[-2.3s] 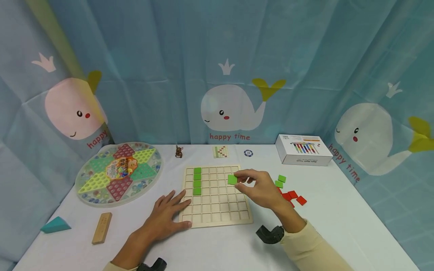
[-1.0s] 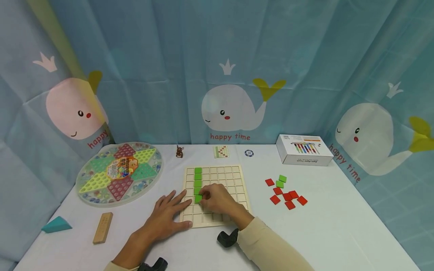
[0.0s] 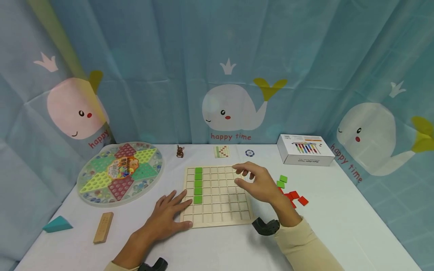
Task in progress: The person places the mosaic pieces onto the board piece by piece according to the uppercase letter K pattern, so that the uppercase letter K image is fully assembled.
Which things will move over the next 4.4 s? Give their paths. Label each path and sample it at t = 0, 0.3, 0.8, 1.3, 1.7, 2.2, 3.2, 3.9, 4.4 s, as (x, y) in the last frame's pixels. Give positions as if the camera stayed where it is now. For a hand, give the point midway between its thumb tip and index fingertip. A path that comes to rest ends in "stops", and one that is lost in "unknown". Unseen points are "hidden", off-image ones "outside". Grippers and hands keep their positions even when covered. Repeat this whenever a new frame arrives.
green square mosaic tile: (283, 178) (283, 178) (283, 178) (283, 178) (285, 178) (293, 173) (274, 177) (230, 191) (206, 198)
right hand: (230, 176) (256, 168) (278, 170) (283, 179) (284, 181) (292, 175) (273, 180) (228, 193) (205, 201)

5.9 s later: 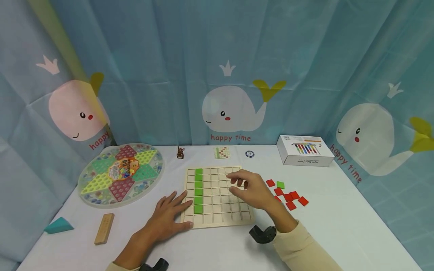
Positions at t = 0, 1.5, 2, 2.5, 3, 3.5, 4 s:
green square mosaic tile: (281, 184) (281, 183) (287, 177) (279, 176) (254, 188) (223, 201) (203, 211)
right hand: (224, 185) (280, 186) (287, 178) (279, 179) (253, 190) (220, 205) (202, 214)

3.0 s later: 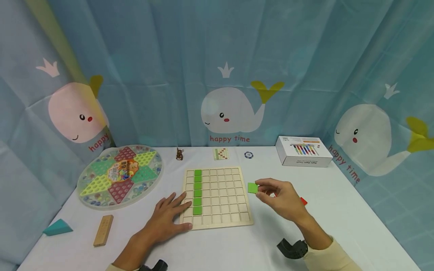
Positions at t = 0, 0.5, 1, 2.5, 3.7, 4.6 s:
green square mosaic tile: (252, 188) (221, 202) (202, 212) (198, 220) stops
red square mosaic tile: (269, 184) (269, 184) (269, 184) (269, 184) (269, 184) (252, 166)
right hand: (252, 190) (219, 205) (201, 215) (226, 192) (267, 184) (249, 168)

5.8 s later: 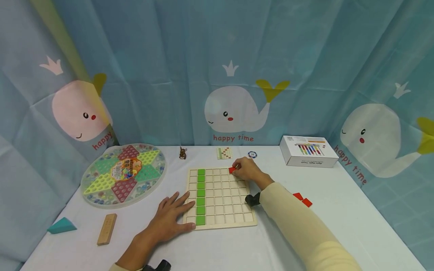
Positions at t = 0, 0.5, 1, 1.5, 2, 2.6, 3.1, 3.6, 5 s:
red square mosaic tile: (279, 202) (279, 202) (279, 202) (279, 202) (279, 202) (278, 195) (267, 181) (250, 173) (224, 177)
right hand: (228, 171) (234, 165) (257, 169) (271, 188) (274, 202) (275, 198) (265, 183) (246, 175) (221, 178)

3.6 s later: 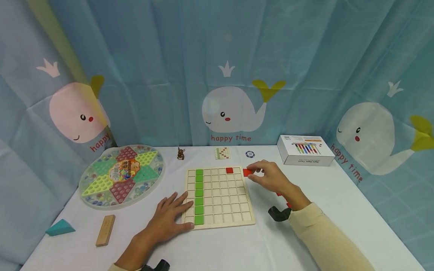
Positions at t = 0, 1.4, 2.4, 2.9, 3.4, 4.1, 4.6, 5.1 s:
red square mosaic tile: (248, 172) (222, 177) stops
red square mosaic tile: (279, 192) (279, 192) (279, 192) (279, 192) (279, 192) (277, 184) (266, 178) (237, 179)
right hand: (243, 174) (218, 178) (255, 176) (273, 186) (275, 194) (274, 186) (262, 181) (233, 181)

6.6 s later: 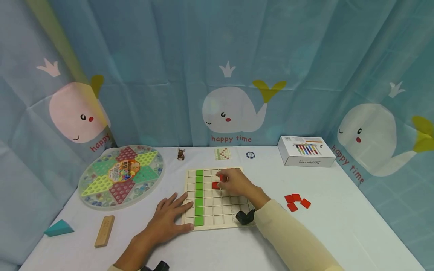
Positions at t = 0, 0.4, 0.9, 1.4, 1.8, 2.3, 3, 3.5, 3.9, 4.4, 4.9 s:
red square mosaic tile: (306, 203) (306, 203) (306, 203) (306, 203) (306, 203) (305, 202) (305, 191) (287, 185) (263, 180) (234, 182) (212, 189)
right hand: (213, 182) (231, 177) (270, 178) (292, 190) (303, 201) (303, 205) (302, 194) (285, 187) (261, 183) (230, 184) (209, 191)

